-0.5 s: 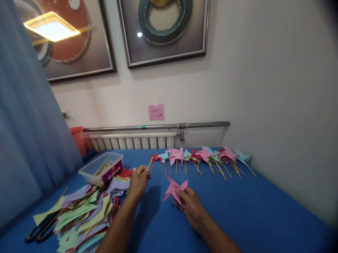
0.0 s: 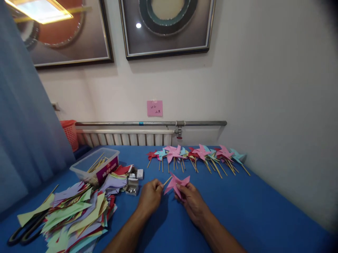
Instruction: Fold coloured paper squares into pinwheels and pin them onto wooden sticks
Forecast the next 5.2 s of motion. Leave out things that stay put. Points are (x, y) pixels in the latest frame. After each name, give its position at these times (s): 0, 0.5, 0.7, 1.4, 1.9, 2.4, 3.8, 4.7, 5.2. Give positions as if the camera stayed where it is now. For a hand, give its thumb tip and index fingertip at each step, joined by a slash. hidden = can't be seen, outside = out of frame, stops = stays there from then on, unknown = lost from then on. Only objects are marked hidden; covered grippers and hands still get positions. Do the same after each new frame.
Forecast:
wooden stick: (165, 183) (165, 189) (165, 190) hidden hidden hidden hidden hidden hidden
left hand: (161, 184)/(162, 191) (165, 188)/(163, 194) (164, 189)/(163, 195) (164, 189)/(164, 196) (163, 190)/(164, 197) (163, 189)/(164, 196) (163, 191)/(166, 197) stops

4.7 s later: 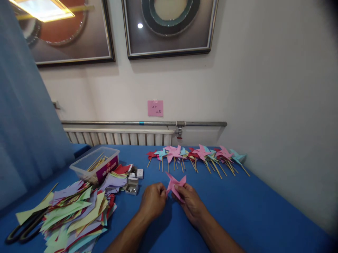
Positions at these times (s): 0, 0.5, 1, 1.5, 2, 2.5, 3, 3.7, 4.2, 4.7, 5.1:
pink paper pinwheel: (175, 185) (176, 185) (177, 185) (177, 185) (176, 185) (177, 185) (177, 185) (177, 180) (170, 170) (170, 169) (177, 172)
wooden stick: hidden hidden hidden hidden hidden hidden hidden (168, 190) (164, 183) (163, 183) (169, 188)
left hand: (162, 191)/(166, 197) (163, 192)/(166, 197) (164, 191)/(166, 197) (165, 191)/(167, 197) (166, 191)/(167, 197) (166, 190)/(167, 197) (166, 191)/(167, 197) (165, 190)/(166, 196) (167, 184)/(164, 190) (167, 183)/(164, 189) (172, 187)/(169, 192)
right hand: (173, 183)/(176, 187) (173, 184)/(176, 186) (173, 183)/(176, 185) (174, 183)/(176, 184) (174, 183)/(177, 184) (174, 183)/(177, 183) (175, 183)/(177, 183) (179, 178)/(182, 179) (175, 182)/(179, 176) (177, 179)/(181, 174) (169, 185)/(169, 190)

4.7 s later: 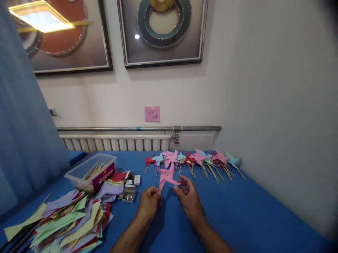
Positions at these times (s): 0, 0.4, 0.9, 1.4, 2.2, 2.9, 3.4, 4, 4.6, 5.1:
pink paper pinwheel: (167, 175) (174, 178) (177, 175) (177, 173) (178, 175) (171, 171) (153, 154) (152, 158) (149, 159) (149, 159)
wooden stick: (161, 190) (166, 194) (171, 194) (171, 193) (171, 192) (166, 187) (151, 165) (152, 166) (149, 169) (149, 169)
left hand: (164, 190)/(161, 196) (169, 193)/(166, 199) (170, 202)/(167, 204) (167, 200)/(167, 203) (164, 200)/(166, 203) (160, 197)/(162, 199) (149, 170)/(151, 171) (150, 171)/(151, 171) (155, 180)/(156, 181) (163, 205)/(164, 205)
right hand: (174, 185)/(178, 179) (166, 191)/(167, 196) (172, 187)/(174, 194) (169, 190)/(172, 196) (168, 191)/(170, 198) (165, 193)/(166, 198) (164, 198)/(164, 203) (164, 199)/(164, 203) (165, 197)/(164, 203) (166, 193)/(168, 203)

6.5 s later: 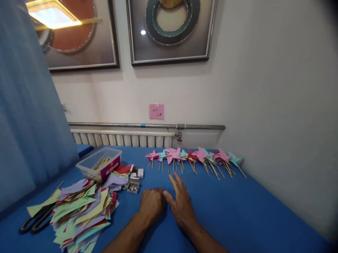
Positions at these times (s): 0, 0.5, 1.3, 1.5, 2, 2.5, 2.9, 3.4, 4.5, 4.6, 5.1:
pale yellow paper square: (97, 206) (97, 206) (104, 197) (151, 178) (172, 185) (167, 189) stops
left hand: (163, 194)/(162, 197) (163, 192)/(161, 195) (107, 202)/(110, 204) (153, 188)/(154, 194) (168, 189)/(169, 189) (162, 182)/(159, 185) (162, 182)/(160, 184) (160, 182)/(160, 186) (163, 187)/(164, 192) (164, 187)/(164, 192) (165, 187)/(165, 190)
right hand: (165, 191)/(168, 174) (163, 192)/(171, 171) (163, 191)/(163, 179) (170, 184)/(158, 186) (172, 181)/(171, 181) (169, 183)/(165, 182) (168, 185)/(166, 185) (167, 186)/(166, 184) (170, 182)/(165, 186) (169, 182)/(165, 186) (168, 185)/(166, 184)

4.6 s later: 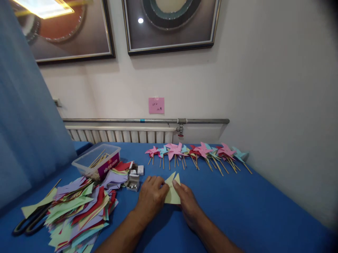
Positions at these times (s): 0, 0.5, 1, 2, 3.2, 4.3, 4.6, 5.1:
pale yellow paper square: (172, 189) (171, 187) (168, 188) (168, 189) (167, 191) (168, 194) stops
right hand: (171, 180)/(166, 184) (169, 183)/(167, 181) (168, 185)/(166, 183) (167, 185)/(165, 185) (173, 179)/(173, 181) (168, 185)/(169, 182) (167, 183)/(171, 185) (167, 184)/(173, 187)

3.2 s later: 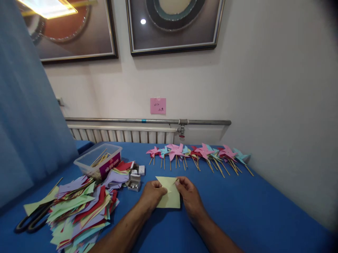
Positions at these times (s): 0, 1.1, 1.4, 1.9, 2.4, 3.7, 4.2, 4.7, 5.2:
pale yellow paper square: (168, 192) (169, 195) (169, 195) (169, 196) (169, 195) (164, 187) (166, 186) stops
left hand: (168, 190)/(163, 191) (170, 190)/(165, 191) (171, 190)/(166, 192) (171, 190)/(165, 192) (168, 189)/(164, 191) (165, 182)/(159, 185) (168, 185)/(163, 187) stops
right hand: (174, 180)/(174, 181) (169, 186)/(171, 183) (169, 183)/(172, 186) (169, 185)/(174, 188) (170, 186)/(172, 184) (166, 199)/(161, 192) (169, 187)/(170, 193) (170, 188)/(174, 194) (170, 187)/(173, 192)

